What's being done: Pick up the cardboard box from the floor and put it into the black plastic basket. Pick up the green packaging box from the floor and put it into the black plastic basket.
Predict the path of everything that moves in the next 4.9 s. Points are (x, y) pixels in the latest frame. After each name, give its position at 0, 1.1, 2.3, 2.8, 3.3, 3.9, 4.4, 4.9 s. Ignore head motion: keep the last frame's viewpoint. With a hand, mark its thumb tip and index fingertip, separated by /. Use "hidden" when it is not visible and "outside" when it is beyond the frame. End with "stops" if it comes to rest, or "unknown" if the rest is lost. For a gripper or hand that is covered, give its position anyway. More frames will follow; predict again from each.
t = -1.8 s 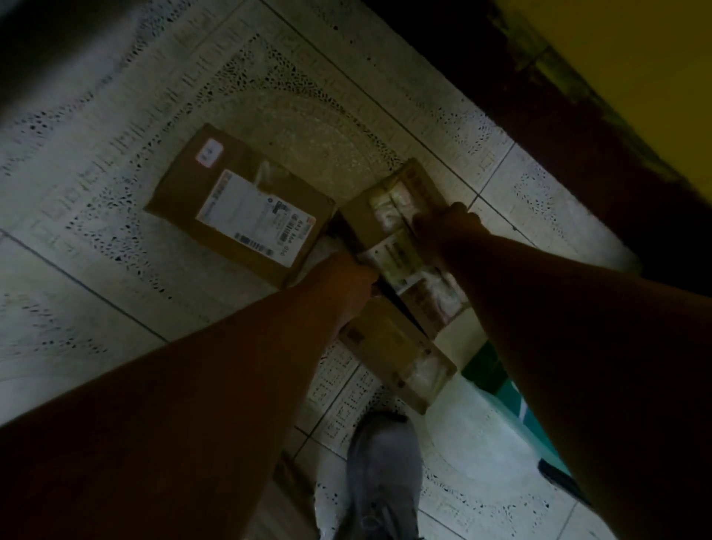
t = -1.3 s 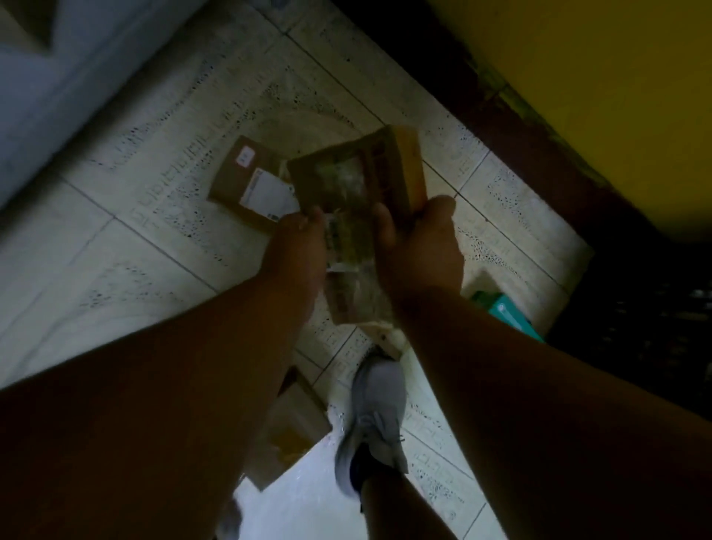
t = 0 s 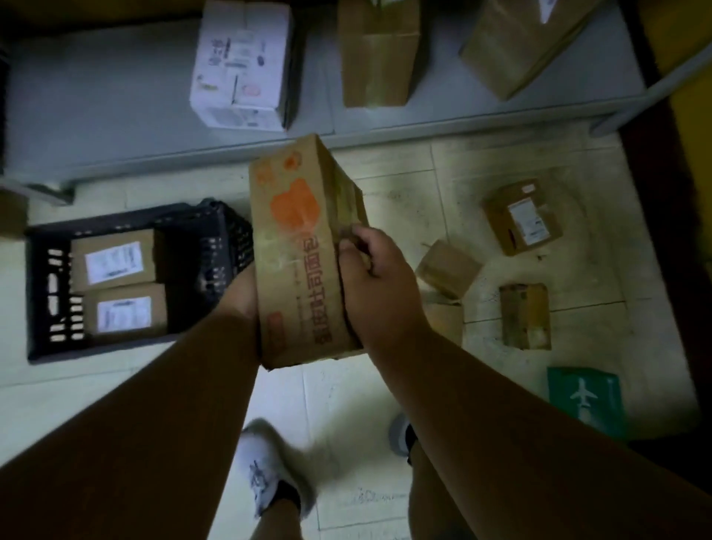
cardboard box with orange print: (309, 254) (144, 290) (234, 274) (236, 275) (231, 272) (210, 263) stops
left hand: (273, 242)/(297, 248) (9, 277)/(45, 281) (185, 287)/(184, 271) (201, 287)/(200, 286) (190, 289)/(193, 279) (81, 237)/(100, 200) (276, 398)/(317, 351) outside
right hand: (341, 237)/(343, 227) (104, 286)/(116, 275) (199, 288)/(207, 274) (208, 296)/(213, 274) (202, 292)/(207, 273) (117, 238)/(142, 203) (333, 413)/(379, 382) outside

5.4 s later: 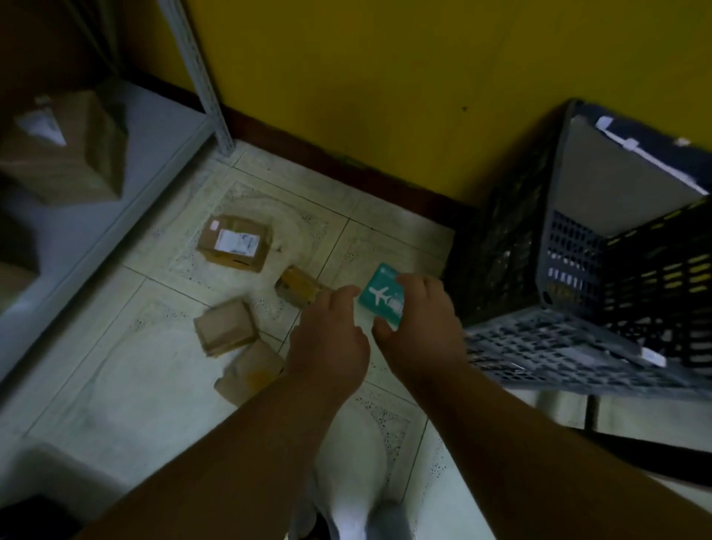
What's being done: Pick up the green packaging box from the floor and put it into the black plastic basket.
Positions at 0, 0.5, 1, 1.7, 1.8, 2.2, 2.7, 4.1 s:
green box with airplane print: (388, 296) (388, 296) (396, 293) (408, 291) (407, 290) (388, 275) (342, 295) hidden
left hand: (360, 321)/(356, 282) (373, 306)/(365, 280) (371, 294)/(357, 278) (386, 283)/(384, 279) (383, 281)/(378, 273) (371, 268)/(378, 270) (329, 247)/(320, 255) unknown
right hand: (375, 317)/(400, 275) (380, 304)/(397, 277) (382, 307)/(398, 284) (379, 298)/(403, 275) (378, 299)/(404, 276) (376, 280)/(400, 263) (333, 261)/(380, 232) unknown

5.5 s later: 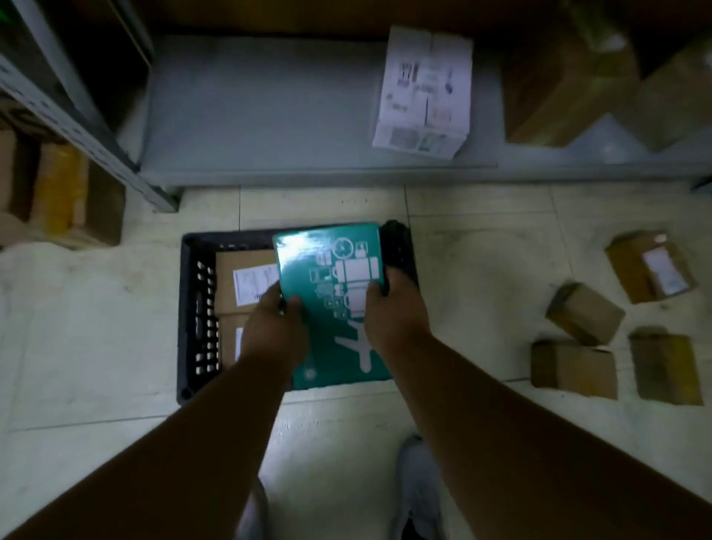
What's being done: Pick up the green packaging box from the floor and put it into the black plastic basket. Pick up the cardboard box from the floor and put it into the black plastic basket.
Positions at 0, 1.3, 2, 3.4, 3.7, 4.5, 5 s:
green box with airplane print: (334, 305) (368, 306) (369, 301) (374, 297) stops
cardboard box with yellow tape: (574, 369) (574, 369) (574, 369) (574, 369) (574, 369) (585, 366) (598, 363)
left hand: (289, 295)/(294, 280) (348, 332)/(347, 304) (358, 330)/(335, 285) outside outside (598, 385)/(589, 349) (616, 368)/(595, 330)
right hand: (376, 282)/(372, 274) (367, 348)/(360, 321) (362, 330)/(367, 289) outside outside (604, 382)/(619, 377) (650, 367)/(663, 368)

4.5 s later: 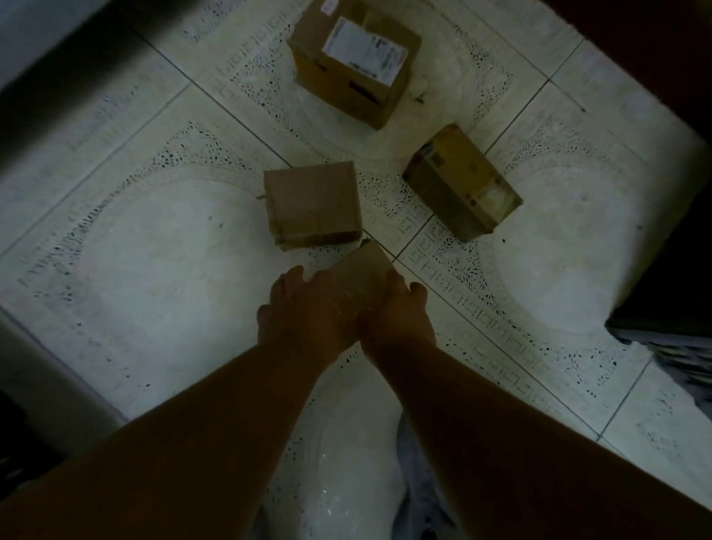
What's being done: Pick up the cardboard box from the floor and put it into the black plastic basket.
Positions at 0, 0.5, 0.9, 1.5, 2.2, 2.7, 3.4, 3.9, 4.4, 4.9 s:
cardboard box with yellow tape: (354, 284) (348, 278) (140, 247) outside outside outside outside outside stops
left hand: (356, 321)/(324, 270) (343, 292)/(304, 241) (54, 262)/(126, 267) unknown
right hand: (364, 307)/(389, 272) (384, 247)/(407, 228) (155, 187)/(162, 212) unknown

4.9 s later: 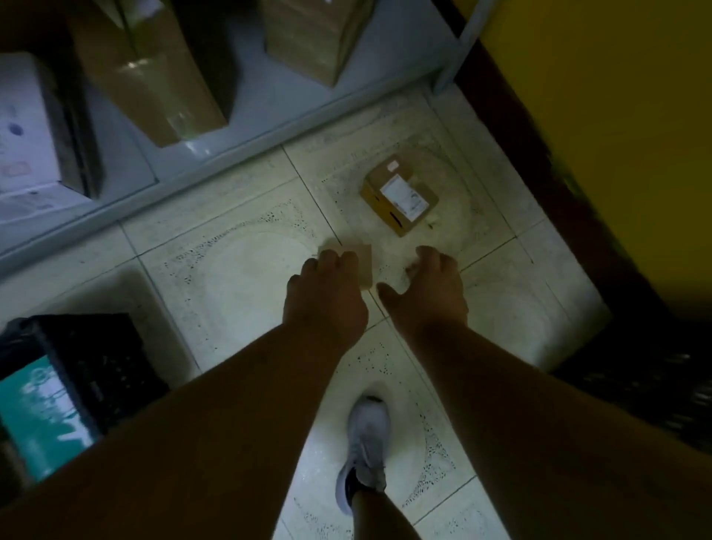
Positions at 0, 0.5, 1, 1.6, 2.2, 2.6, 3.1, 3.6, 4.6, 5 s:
cardboard box with blue and white label: (352, 263) (352, 263) (348, 257) (325, 184) (54, 436) outside outside outside outside outside
left hand: (353, 294)/(351, 259) (342, 282)/(329, 261) (334, 250)/(320, 243) (248, 144)/(267, 180) outside outside outside outside outside outside
right hand: (377, 284)/(421, 246) (359, 282)/(378, 269) (367, 255)/(380, 249) (374, 168)/(371, 158) (10, 457)/(51, 412) outside outside outside outside outside

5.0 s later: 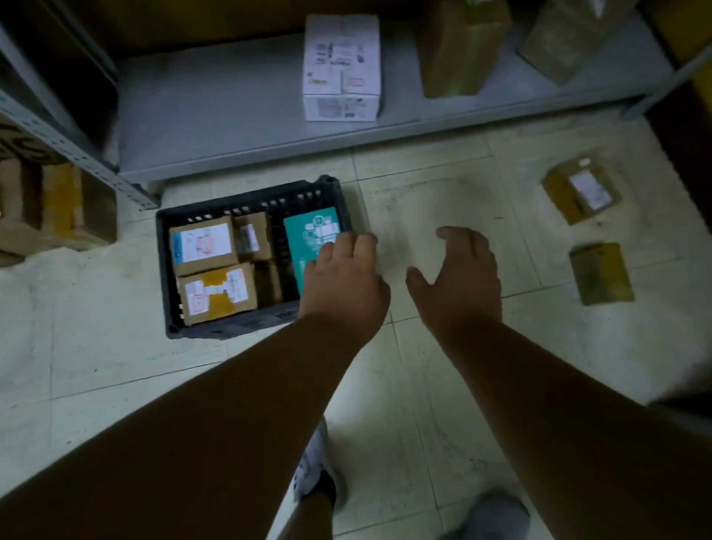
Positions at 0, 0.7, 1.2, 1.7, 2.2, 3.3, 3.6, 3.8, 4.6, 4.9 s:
cardboard box with white label and small red sticker: (581, 189) (581, 189) (581, 189) (581, 189) (574, 186) (411, 153) (336, 206) (314, 215) (316, 226) (310, 225)
left hand: (378, 274)/(368, 237) outside outside (623, 206)/(615, 186) (603, 198)/(584, 190) (405, 165)/(384, 169) (341, 222)/(300, 223) (321, 230)/(281, 231) (332, 256)/(279, 239) (344, 183)/(309, 168)
right hand: (408, 269)/(441, 229) outside outside (630, 205)/(658, 191) (594, 192)/(612, 181) (445, 142)/(455, 143) (366, 204)/(370, 203) (343, 221)/(337, 206) (335, 245)/(329, 239) (345, 182)/(334, 161)

